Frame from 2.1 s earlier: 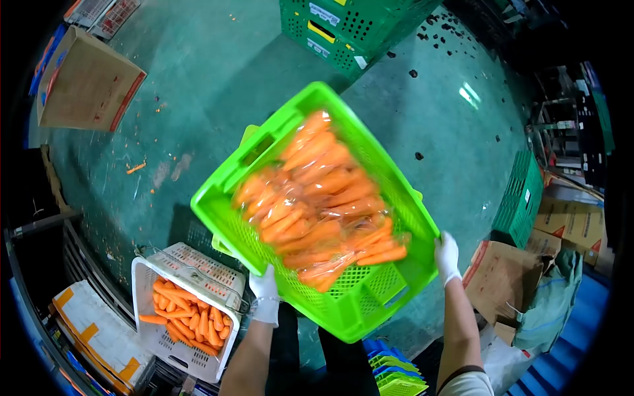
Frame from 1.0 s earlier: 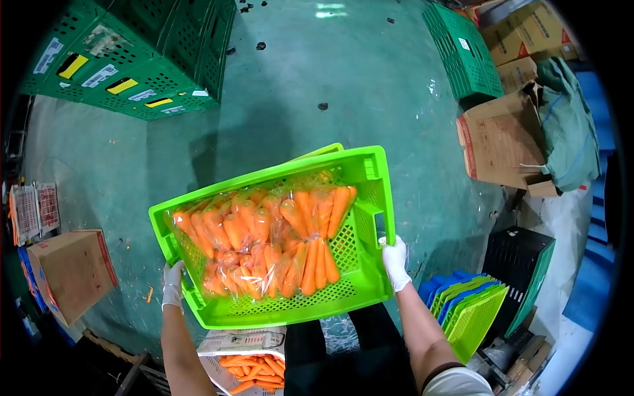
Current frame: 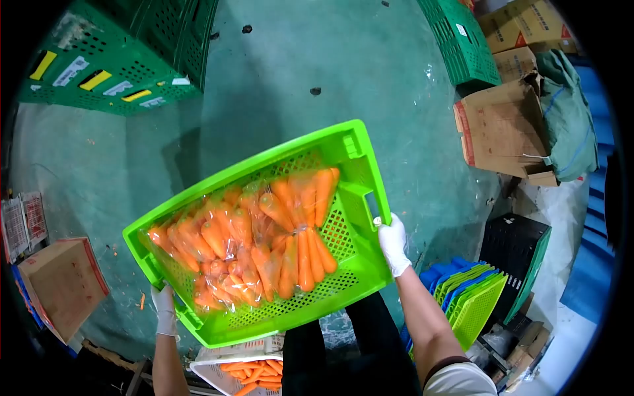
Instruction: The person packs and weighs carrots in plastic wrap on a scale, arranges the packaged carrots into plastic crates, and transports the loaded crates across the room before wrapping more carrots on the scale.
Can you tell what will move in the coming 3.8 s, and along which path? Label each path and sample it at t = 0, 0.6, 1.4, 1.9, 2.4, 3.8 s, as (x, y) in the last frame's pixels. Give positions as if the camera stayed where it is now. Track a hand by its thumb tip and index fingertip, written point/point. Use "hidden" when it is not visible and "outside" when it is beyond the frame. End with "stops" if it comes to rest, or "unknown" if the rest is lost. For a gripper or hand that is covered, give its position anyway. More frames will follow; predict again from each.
green crate of bagged carrots: (266, 238) (266, 236) (340, 261) stops
empty lime-green crate: (478, 311) (478, 311) (478, 311) (478, 311) (478, 311) (460, 330)
left hand: (168, 287)/(162, 278) (173, 286)/(161, 281) (305, 337)/(294, 332) (315, 366)/(287, 365) (455, 290)/(450, 277) (480, 285)/(479, 282)
right hand: (379, 220)/(379, 218) (381, 224)/(384, 213) (397, 351)/(394, 350) (354, 390)/(350, 385) (416, 383)/(415, 382) (443, 365)/(435, 363)

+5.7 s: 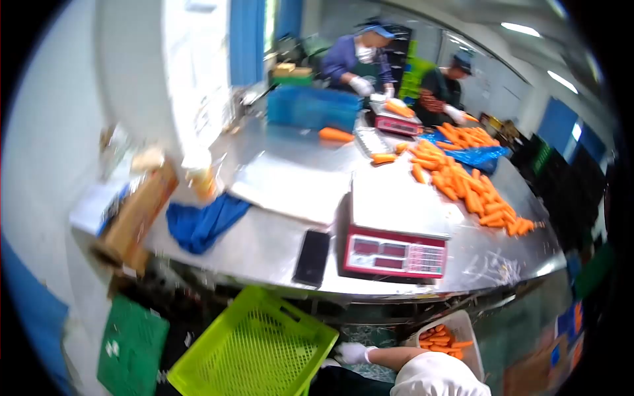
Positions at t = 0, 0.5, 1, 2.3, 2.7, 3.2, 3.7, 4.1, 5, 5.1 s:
short carrot: (336, 135) (336, 135) (336, 135) (336, 135) (336, 135) (336, 135) (336, 135) (336, 135) (369, 167) (399, 165)
heap of loose carrots: (466, 188) (466, 188) (466, 188) (442, 188) (433, 186) (434, 199) (442, 220) (440, 217) (451, 217) (452, 216)

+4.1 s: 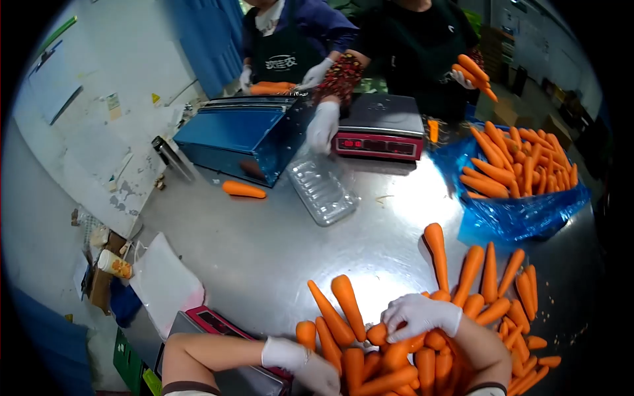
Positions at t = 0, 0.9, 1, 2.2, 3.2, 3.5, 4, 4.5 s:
clear plastic bag: hidden hidden hidden (153, 288) (200, 376) outside outside (206, 395)
short carrot: (244, 189) (259, 259) (266, 292) outside outside outside outside outside
heap of loose carrots: (386, 346) (413, 355) (417, 357) (446, 355) stops
left hand: (340, 389)/(327, 392) (266, 265)/(267, 262) (265, 294)/(270, 282) (165, 306)/(166, 304) outside/(207, 395) outside outside outside
right hand: (392, 339)/(394, 336) (385, 334)/(391, 332) (384, 333)/(391, 328) outside outside outside outside/(362, 391) outside

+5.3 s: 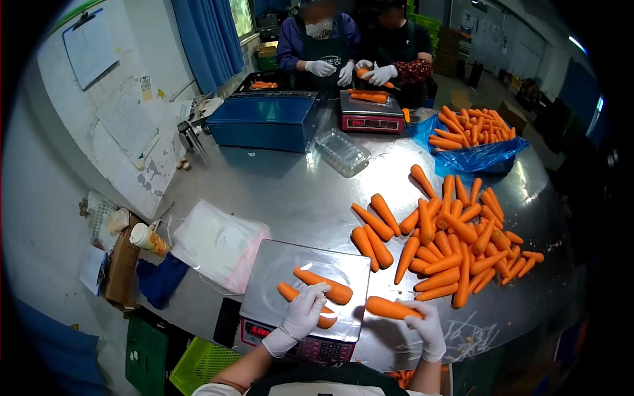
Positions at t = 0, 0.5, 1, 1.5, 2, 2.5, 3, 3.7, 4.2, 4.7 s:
clear plastic bag: (312, 292) (313, 299) (318, 301) (314, 293) (312, 267) (317, 303) (320, 306) (312, 307) stops
short carrot: (306, 305) (313, 297) (313, 297) (310, 286) (303, 249) (313, 279) stops
tapered carrot: (325, 285) (325, 285) (325, 285) (325, 278) (317, 244) (331, 279) stops
thick carrot: (393, 309) (299, 306) (301, 303) (291, 283) (285, 249) (294, 290) stops
left hand: (322, 299)/(322, 298) (300, 328)/(297, 322) (312, 336)/(317, 342) (276, 312)/(281, 323) (280, 301)/(289, 305) (299, 361)/(301, 363) (294, 364)/(295, 365) (232, 325)/(227, 313) (268, 346)/(271, 335) (237, 357)/(217, 341)
right hand: (403, 316)/(400, 302) (364, 309)/(363, 301) (362, 298)/(366, 300) (353, 317)/(350, 323) (354, 301)/(346, 303) (359, 358)/(360, 357) (347, 387)/(349, 384) (387, 330)/(381, 319) (375, 339)/(369, 329) (395, 331)/(392, 319)

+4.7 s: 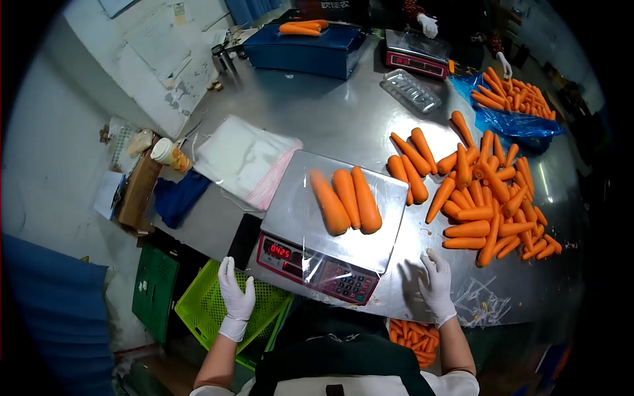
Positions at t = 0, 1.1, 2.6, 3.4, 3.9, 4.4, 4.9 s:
clear plastic bag: (342, 230) (339, 223) (344, 206) (350, 220) (350, 220) (344, 217) (341, 217)
long carrot: (489, 236) (489, 236) (489, 236) (489, 236) (493, 237) (412, 329) (354, 264)
left hand: (249, 280)/(230, 258) (336, 290)/(345, 276) (345, 282)/(355, 268) (341, 285)/(351, 267) (343, 286)/(350, 266) (352, 286)/(359, 265) (351, 283)/(359, 266)
right hand: (422, 272)/(423, 256) (336, 309)/(335, 282) (344, 226)/(347, 221) (440, 351)/(440, 355) (486, 257)/(498, 252) (430, 352)/(425, 329) (353, 294)/(363, 275)

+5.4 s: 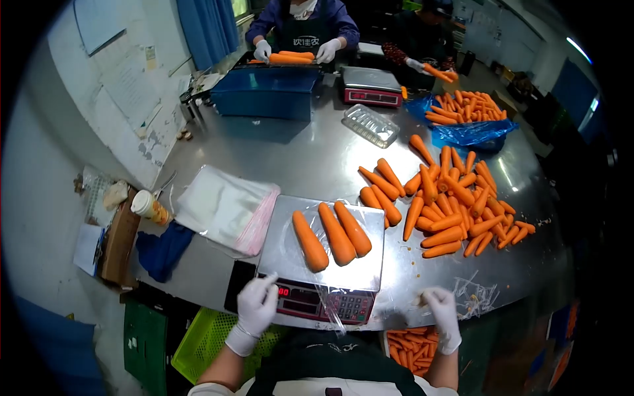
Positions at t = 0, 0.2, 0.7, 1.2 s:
left hand: (277, 288)/(277, 277) (278, 290)/(279, 279) (301, 303)/(307, 298) (310, 285)/(310, 283)
right hand: (420, 294)/(416, 296) (414, 270)/(412, 265) (386, 273)/(380, 269) (383, 268)/(380, 266)

